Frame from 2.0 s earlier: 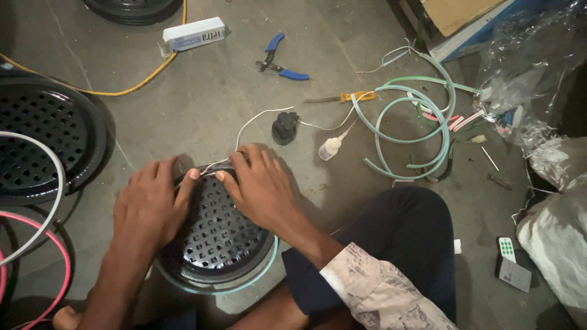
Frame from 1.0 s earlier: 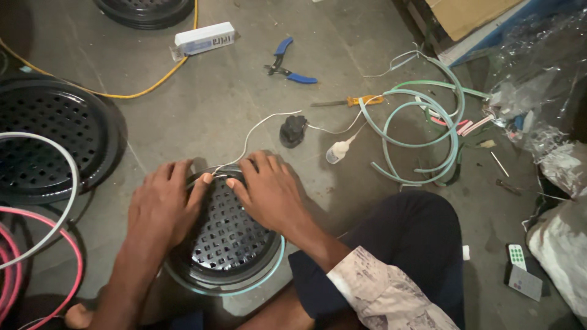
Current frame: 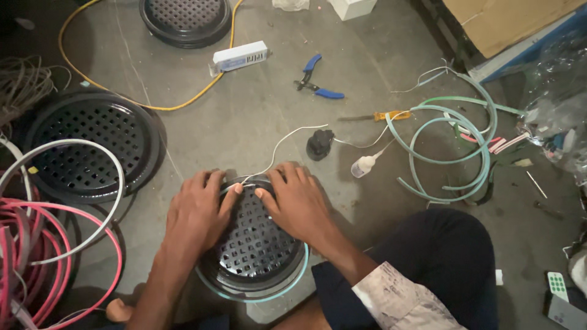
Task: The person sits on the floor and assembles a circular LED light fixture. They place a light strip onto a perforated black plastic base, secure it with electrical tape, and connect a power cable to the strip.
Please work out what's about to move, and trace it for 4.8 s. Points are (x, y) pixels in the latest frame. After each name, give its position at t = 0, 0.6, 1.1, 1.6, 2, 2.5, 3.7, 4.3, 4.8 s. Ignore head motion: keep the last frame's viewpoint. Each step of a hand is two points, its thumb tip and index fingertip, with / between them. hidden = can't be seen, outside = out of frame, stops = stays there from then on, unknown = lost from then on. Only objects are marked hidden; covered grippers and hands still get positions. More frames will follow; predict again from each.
light blue LED strip with white wire: (249, 301) (248, 300) (247, 300) (247, 299) (248, 298) (248, 297) (296, 277) stops
left hand: (237, 190)/(222, 173) (237, 189)/(223, 173) (238, 190)/(222, 173) (237, 191)/(223, 173) (239, 191)/(224, 173) (238, 191)/(223, 172) (241, 189)/(234, 172) stops

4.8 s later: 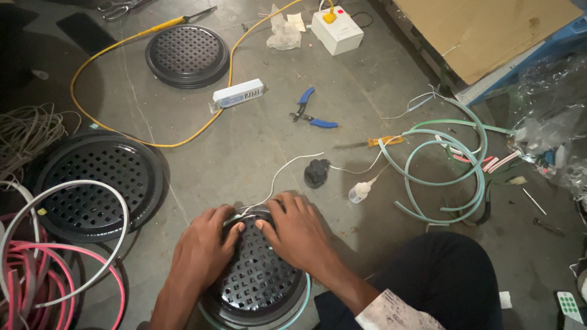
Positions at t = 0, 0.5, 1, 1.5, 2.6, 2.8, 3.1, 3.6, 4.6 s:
light blue LED strip with white wire: (299, 313) (300, 314) outside outside outside outside outside (247, 324) (247, 326)
left hand: (240, 226)/(233, 209) (240, 227)/(233, 210) (240, 226)/(231, 210) (245, 230)/(229, 210) (218, 241)/(196, 223) (221, 242)/(191, 244) (222, 241)/(190, 257) (222, 233)/(190, 247) (213, 223)/(208, 218)
right hand: (260, 225)/(268, 205) (261, 225)/(268, 205) (261, 225)/(270, 206) (261, 226)/(269, 207) (255, 221)/(262, 198) (256, 223)/(264, 199) (254, 227)/(263, 200) (253, 234)/(267, 197) (253, 232)/(268, 197)

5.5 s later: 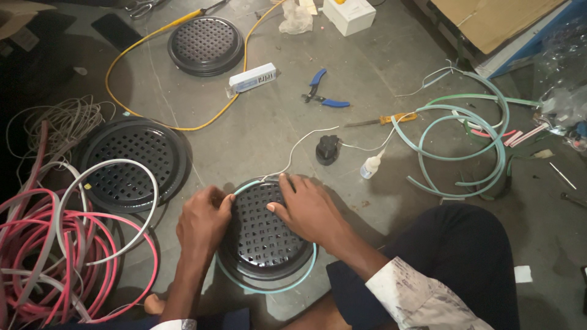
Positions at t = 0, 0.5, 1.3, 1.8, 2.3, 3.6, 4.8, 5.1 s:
light blue LED strip with white wire: (263, 291) (264, 292) (266, 293) (267, 294) (266, 295) (265, 293) (255, 290) (234, 282)
left hand: (232, 196)/(223, 199) (231, 197)/(215, 211) (233, 197)/(219, 210) (233, 198)/(226, 199) (227, 202)/(231, 192) (227, 201)/(232, 190) (231, 201)/(232, 193) (229, 194)/(226, 190)
right hand: (271, 207)/(284, 175) (271, 207)/(284, 174) (272, 206)/(285, 174) (272, 207)/(284, 175) (270, 209)/(282, 176) (270, 206)/(283, 174) (273, 206)/(285, 177) (282, 216)/(297, 194)

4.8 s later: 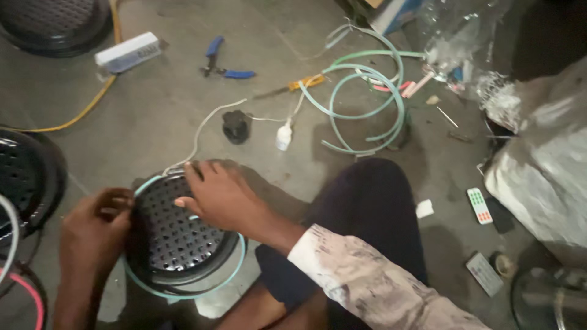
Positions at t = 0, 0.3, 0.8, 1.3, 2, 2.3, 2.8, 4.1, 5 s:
light blue LED strip with white wire: (176, 297) (155, 293) (176, 299) (180, 297) (184, 296) (173, 301) (134, 307) stops
small roll of electrical tape: (503, 265) (503, 265) hidden hidden (188, 181) (186, 192) (161, 196) hidden (179, 189)
left hand: (126, 207)/(125, 196) (124, 197)/(120, 193) (133, 200)/(128, 194) (136, 201)/(129, 193) (141, 200)/(132, 195) (131, 197)/(119, 186) (170, 198)/(161, 180) (190, 209)/(177, 201) (198, 198)/(201, 198)
right hand: (178, 202)/(187, 166) (185, 212)/(201, 183) (482, 246)/(501, 254) (492, 238)/(505, 238) (200, 173)/(191, 156) (202, 179)/(193, 175) (194, 200)/(185, 166) (191, 199)/(173, 181) (219, 156)/(216, 162)

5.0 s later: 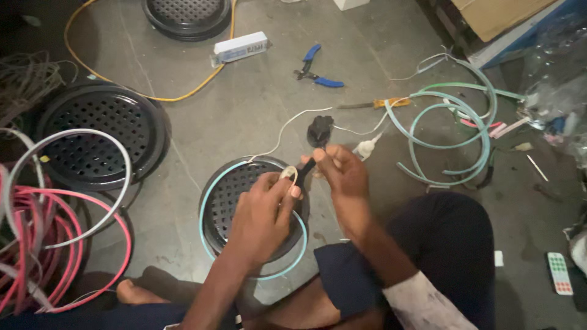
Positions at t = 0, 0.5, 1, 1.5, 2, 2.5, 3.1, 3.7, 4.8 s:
light blue LED strip with white wire: (257, 278) (257, 278) (257, 278) (257, 278) (257, 278) (257, 278) (257, 278) (254, 287) (258, 294)
small roll of electrical tape: (289, 175) (279, 175) (298, 178) (310, 181) (312, 189) (313, 197) (345, 212) stops
short piece of black tape: (306, 168) (310, 163) (315, 152) (317, 150) (318, 156) (345, 137) (333, 145) (306, 152) (279, 195)
left hand: (294, 187)/(292, 188) (283, 181)/(282, 180) (304, 189)/(302, 184) (317, 196)/(312, 184) (322, 220)/(316, 203) (328, 214)/(302, 186) (280, 188)/(275, 162) (249, 180)/(244, 173) (259, 221)/(249, 202)
right hand: (314, 153)/(309, 159) (298, 173)/(309, 163) (303, 153)/(313, 152) (304, 148)/(313, 148) (298, 151)/(306, 147) (347, 139)/(348, 134) (329, 155)/(336, 147) (304, 163)/(309, 144) (279, 213)/(276, 197)

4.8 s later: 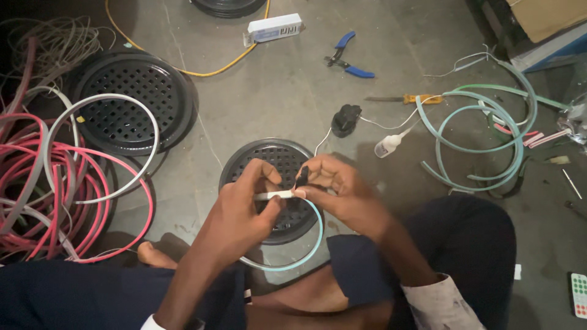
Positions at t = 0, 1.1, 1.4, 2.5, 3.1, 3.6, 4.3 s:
light blue LED strip with white wire: (273, 269) (274, 266) (275, 265) (281, 262) (279, 264) (283, 271) (290, 272)
short piece of black tape: (302, 177) (295, 181) (296, 185) (299, 192) hidden hidden (290, 189)
left hand: (280, 199)/(272, 179) (280, 207)/(280, 185) (279, 190)/(270, 172) (286, 197)/(286, 190) (276, 185)/(281, 186) (278, 180)/(282, 190) (284, 183)/(287, 192)
right hand: (300, 194)/(299, 178) (299, 197)/(293, 176) (297, 186)/(296, 173) (301, 199)/(296, 183) (292, 197)/(285, 183) (295, 201)/(281, 188) (305, 196)/(301, 186)

